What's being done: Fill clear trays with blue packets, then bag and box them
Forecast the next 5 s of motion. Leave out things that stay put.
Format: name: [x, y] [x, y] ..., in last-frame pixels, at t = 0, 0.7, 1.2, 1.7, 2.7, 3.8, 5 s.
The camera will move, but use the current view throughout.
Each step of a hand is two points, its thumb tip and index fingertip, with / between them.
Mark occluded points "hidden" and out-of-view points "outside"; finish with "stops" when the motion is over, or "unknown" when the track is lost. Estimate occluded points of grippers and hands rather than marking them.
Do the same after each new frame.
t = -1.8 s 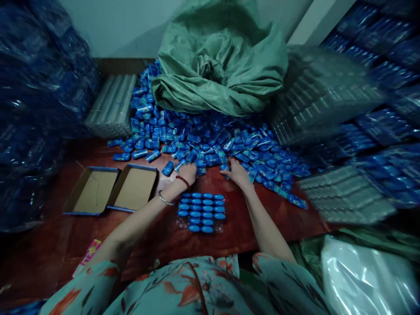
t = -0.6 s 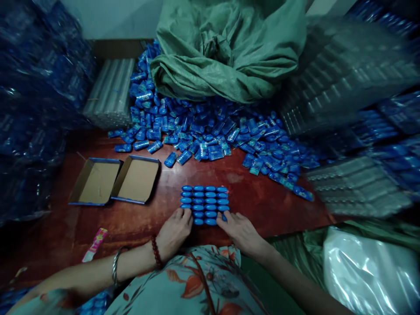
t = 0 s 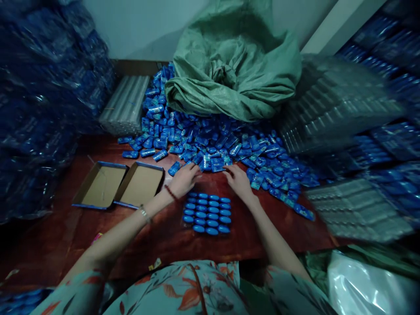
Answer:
clear tray of blue packets: [207, 214] [207, 214] [207, 214] [207, 214] [203, 216] [213, 218] [173, 237]
shallow blue cardboard box: [140, 186] [140, 186] [140, 186] [140, 186] [140, 186] [140, 186] [178, 238]
blue packet: [196, 166] [173, 180] [180, 230] [185, 227] [185, 223] hidden hidden
blue packet: [226, 164] [243, 200] [231, 238] [224, 236] [221, 233] hidden hidden
left hand: [199, 177]/[200, 175] [175, 182]/[174, 176] [174, 238]/[180, 229] [178, 235]/[190, 228] [173, 224]/[177, 213] [199, 222]/[190, 206] [155, 220]/[152, 204]
right hand: [225, 174]/[222, 169] [246, 201]/[245, 191] [237, 245]/[238, 236] [235, 248]/[222, 238] [224, 238]/[225, 222] [231, 213]/[236, 203] [175, 207]/[174, 197]

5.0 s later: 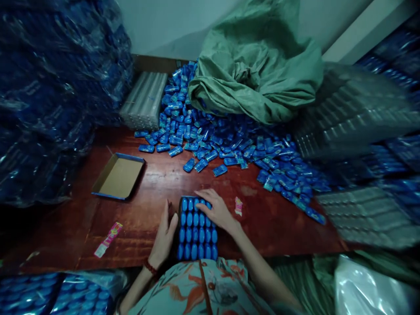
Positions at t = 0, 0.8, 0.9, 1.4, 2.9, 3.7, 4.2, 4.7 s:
clear tray of blue packets: [198, 228] [201, 235] [205, 228] [211, 206] [207, 206] [207, 206] [207, 206] [206, 229]
shallow blue cardboard box: [197, 231] [197, 236] [201, 229] [208, 207] [207, 209] [207, 209] [207, 209] [206, 231]
clear plastic bag: hidden hidden hidden outside [266, 245] [227, 132] [205, 162] [205, 176]
left hand: [176, 212]/[171, 198] [193, 205]/[188, 187] [203, 239]/[208, 217] [214, 220]/[221, 204] [253, 245]/[255, 257] [178, 101]/[174, 107] [184, 178]/[185, 184] [185, 193]/[186, 200]
right hand: [197, 201]/[194, 192] [225, 202]/[223, 196] [320, 236]/[308, 229] [367, 296]/[370, 301] [290, 252]/[285, 254] [282, 127]/[272, 128] [222, 177]/[218, 172] [220, 196]/[215, 194]

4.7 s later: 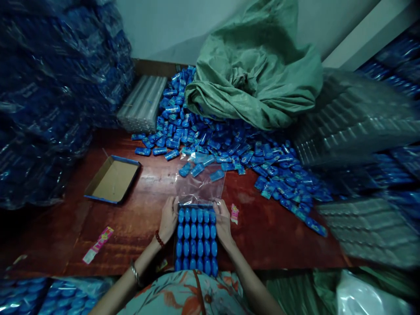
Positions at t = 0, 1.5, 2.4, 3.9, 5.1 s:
clear tray of blue packets: [196, 239] [196, 240] [198, 220] [196, 181] [193, 182]
shallow blue cardboard box: [196, 241] [195, 243] [197, 226] [195, 191] [193, 187]
clear plastic bag: [199, 182] [195, 229] [198, 235] [194, 176] [198, 179]
left hand: [177, 199]/[178, 206] [158, 296]/[171, 288] [161, 250]/[168, 251] [178, 138]/[178, 135] [174, 157]/[176, 160]

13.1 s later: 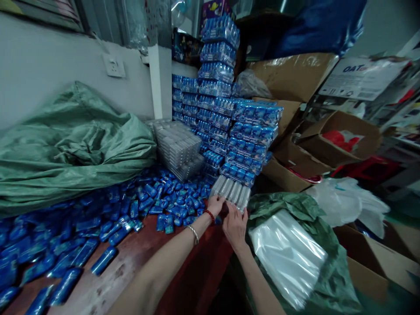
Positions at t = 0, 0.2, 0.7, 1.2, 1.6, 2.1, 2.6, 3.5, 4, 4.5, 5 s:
empty clear plastic tray: [231, 191] [231, 192] [185, 231] outside outside outside outside outside outside outside outside
blue packet: [104, 260] [104, 260] [104, 260] [104, 260] [100, 268] [122, 262] [120, 264] [118, 267] [119, 266] [123, 282] [125, 313]
blue packet: [41, 300] [41, 300] [41, 300] [41, 300] [41, 300] [41, 300] [41, 300] [41, 300] outside outside outside
left hand: [225, 197]/[226, 202] [223, 200]/[224, 203] [179, 248]/[181, 253] outside outside outside outside outside outside outside outside
right hand: [230, 213]/[227, 202] [232, 202]/[233, 194] [233, 199]/[234, 193] [122, 275]/[116, 263] [98, 277]/[89, 269] [112, 273]/[124, 260] [114, 270]/[125, 257] [112, 272]/[124, 259] [115, 273]/[126, 260] [117, 283]/[128, 267] [118, 301]/[126, 291]

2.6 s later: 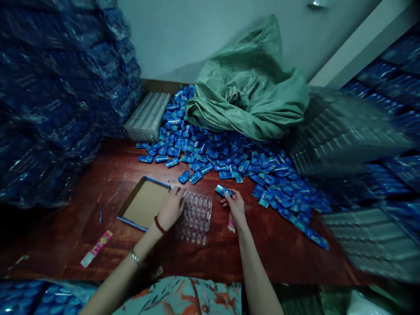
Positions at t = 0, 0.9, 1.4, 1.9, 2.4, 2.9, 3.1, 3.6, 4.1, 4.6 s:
empty clear plastic tray: [194, 218] [199, 219] [199, 219] [199, 219] [203, 226] [207, 221] stops
blue packet: [223, 191] [221, 192] [223, 192] [224, 203] [220, 219] [212, 195] [231, 204] [238, 204] [220, 209] [214, 209]
blue packet: [184, 177] [184, 177] [182, 199] [178, 196] [175, 205] [174, 210] [174, 211] [169, 204] [172, 209] [182, 204]
left hand: [186, 196]/[187, 189] [170, 189]/[174, 177] [181, 206]/[185, 196] [178, 192]/[178, 187] [185, 225]/[190, 222] [174, 215]/[175, 200] [178, 216]/[176, 198] [171, 201]/[170, 194] [174, 211]/[172, 201] [177, 201]/[177, 198]
right hand: [225, 192]/[228, 190] [223, 193]/[228, 191] [226, 195]/[230, 192] [229, 202]/[231, 198] [224, 211]/[224, 209] [218, 191]/[216, 187] [235, 196]/[234, 193] [238, 208]/[240, 200] [222, 212]/[219, 206] [217, 211]/[217, 211]

